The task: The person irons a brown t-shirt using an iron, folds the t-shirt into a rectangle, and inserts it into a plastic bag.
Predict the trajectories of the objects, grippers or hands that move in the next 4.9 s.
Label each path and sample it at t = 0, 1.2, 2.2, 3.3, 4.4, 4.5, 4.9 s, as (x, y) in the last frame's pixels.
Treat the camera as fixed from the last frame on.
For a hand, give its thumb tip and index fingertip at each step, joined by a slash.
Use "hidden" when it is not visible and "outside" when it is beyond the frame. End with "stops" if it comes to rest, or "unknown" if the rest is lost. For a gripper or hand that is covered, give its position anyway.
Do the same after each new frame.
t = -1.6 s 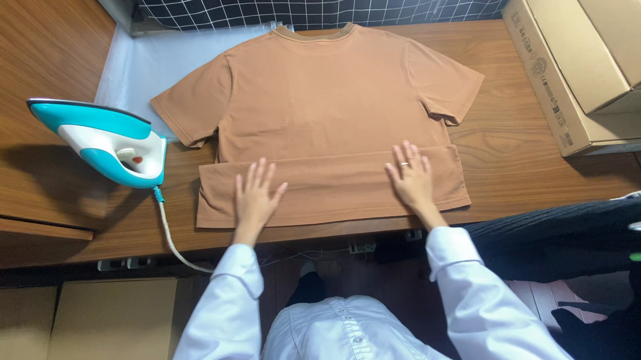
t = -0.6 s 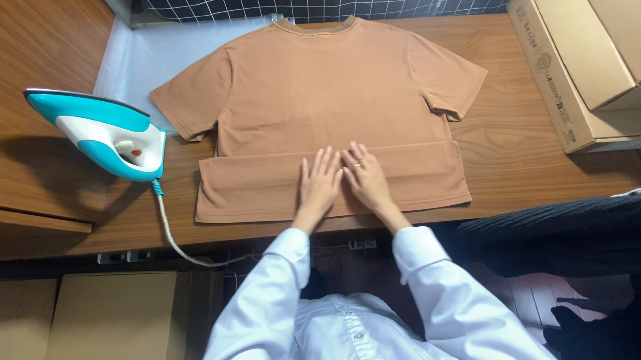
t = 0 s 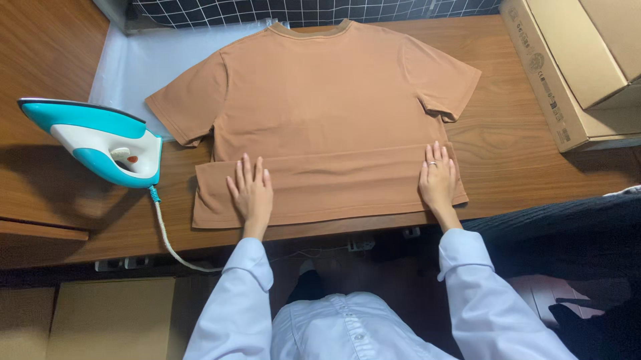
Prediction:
teal and white iron: (102, 145) (102, 145) (102, 145) (102, 145) (196, 169) (236, 172) (325, 198)
left hand: (266, 173)/(260, 160) (238, 176)/(225, 163) (232, 178)/(220, 163) (149, 184)/(119, 183) (195, 146)/(225, 164) (226, 147)/(254, 162) (287, 155)/(300, 161)
right hand: (425, 164)/(428, 146) (424, 164)/(431, 147) (397, 166)/(409, 147) (352, 192)/(341, 204) (226, 174)/(226, 165) (240, 178)/(248, 170) (322, 188)/(336, 182)

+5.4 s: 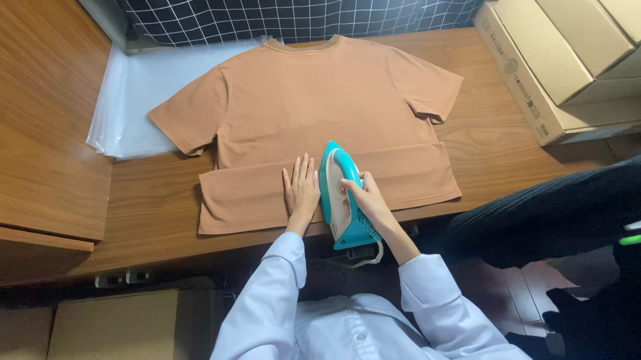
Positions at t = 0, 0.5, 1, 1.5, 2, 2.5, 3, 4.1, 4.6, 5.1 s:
teal and white iron: (345, 196) (342, 187) (378, 181) (421, 177) (414, 177) (359, 208) (425, 215) (397, 225) (454, 227) (457, 231)
left hand: (315, 172)/(312, 158) (314, 171)/(312, 157) (320, 173)/(314, 158) (321, 173)/(314, 158) (320, 173)/(314, 159) (322, 184)/(316, 169) (327, 187)/(317, 170) stops
right hand: (341, 180)/(349, 178) (334, 162)/(338, 166) (374, 154)/(377, 160) (427, 146)/(425, 152) (425, 143)/(425, 151) (347, 183)/(351, 185) (422, 189)/(423, 192) (388, 199)/(392, 200) (453, 199)/(454, 202) (458, 203)/(460, 209)

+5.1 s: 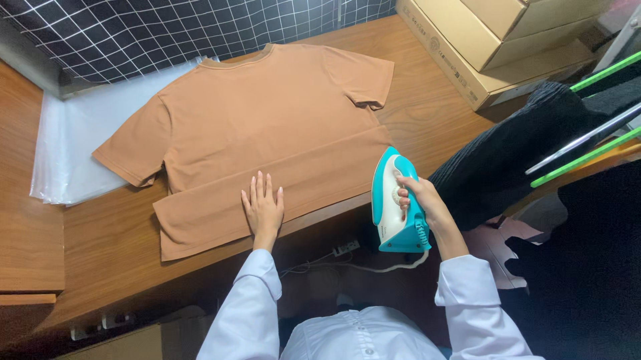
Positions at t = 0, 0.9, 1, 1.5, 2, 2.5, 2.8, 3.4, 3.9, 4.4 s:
teal and white iron: (400, 202) (347, 190) (348, 190) (332, 187) (277, 200) (216, 223) (211, 222) (262, 203) (180, 234) (145, 249)
left hand: (281, 190)/(270, 176) (371, 171)/(360, 186) (363, 166)/(358, 175) (350, 181)/(342, 180) (284, 191)/(281, 194) (214, 212)/(212, 215) (230, 203)/(226, 206) (273, 195)/(270, 199) (182, 226)/(181, 228) (147, 244)/(145, 245)
right hand: (394, 176)/(399, 182) (362, 144)/(342, 157) (356, 150)/(350, 162) (362, 174)/(366, 158) (361, 175)/(364, 159) (362, 177)/(363, 161) (355, 173)/(359, 161) (297, 184)/(289, 166) stops

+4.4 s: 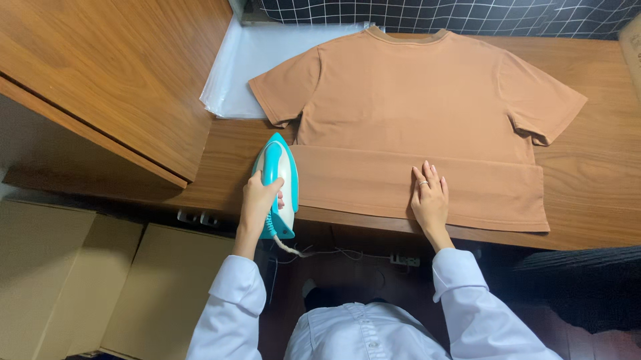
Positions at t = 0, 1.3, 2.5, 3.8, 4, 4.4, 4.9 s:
teal and white iron: (275, 186) (223, 100) (219, 117) stops
brown t-shirt: (411, 126) (411, 126) (407, 129) (410, 177) (409, 178) (405, 176) (405, 172)
left hand: (281, 183)/(275, 181) (239, 138)/(225, 137) (293, 169)/(277, 172) (271, 227)/(269, 235) (273, 232)/(267, 235) (273, 240)/(268, 239) (276, 236)/(274, 239)
right hand: (419, 186)/(413, 170) (418, 185)/(412, 169) (531, 206)/(564, 203) (584, 274)/(583, 282) (576, 284)/(581, 287) (550, 287)/(556, 286) (546, 296)/(548, 295)

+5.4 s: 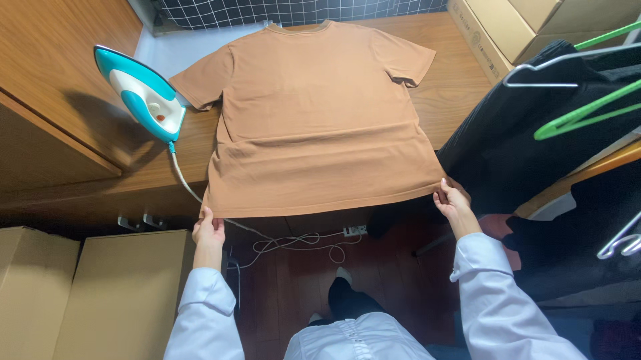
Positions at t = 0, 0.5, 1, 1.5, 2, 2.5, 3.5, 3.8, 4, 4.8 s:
brown t-shirt: (317, 119) (315, 121) (315, 121) (317, 122) (316, 122) (314, 116) (307, 85) (308, 85) (305, 83) (305, 77)
left hand: (206, 202)/(204, 214) (202, 204)/(204, 212) (209, 208)/(219, 205) (201, 202)/(212, 203) (218, 208)/(215, 213) (198, 179)/(196, 187) (205, 111)/(204, 117) (222, 112)/(210, 114) (221, 104)/(215, 103) (254, 97)/(249, 90)
right hand: (442, 177)/(446, 176) (442, 174)/(446, 173) (438, 187)/(440, 187) (452, 173)/(449, 179) (434, 189)/(439, 196) (452, 160)/(452, 166) (412, 84)/(408, 88) (402, 97)/(411, 92) (403, 92)/(410, 91) (371, 87)/(372, 81)

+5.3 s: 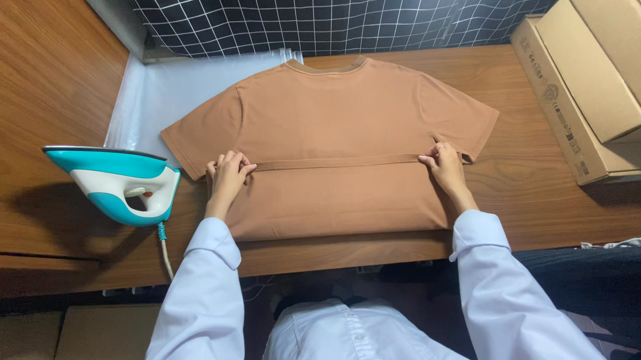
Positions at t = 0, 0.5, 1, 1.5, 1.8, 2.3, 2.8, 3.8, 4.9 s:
left hand: (255, 166)/(247, 167) (251, 175)/(234, 171) (223, 169)/(211, 174) (218, 161)/(209, 160) (229, 177)/(216, 186) (222, 181)/(213, 191) (224, 197)/(216, 207) (283, 196)/(273, 178) (282, 192)/(266, 177)
right hand: (420, 158)/(430, 156) (424, 165)/(442, 156) (449, 156)/(463, 156) (459, 150)/(467, 147) (455, 166)/(467, 167) (462, 159)/(470, 163) (469, 180)/(476, 186) (426, 184)/(441, 166) (380, 182)/(391, 164)

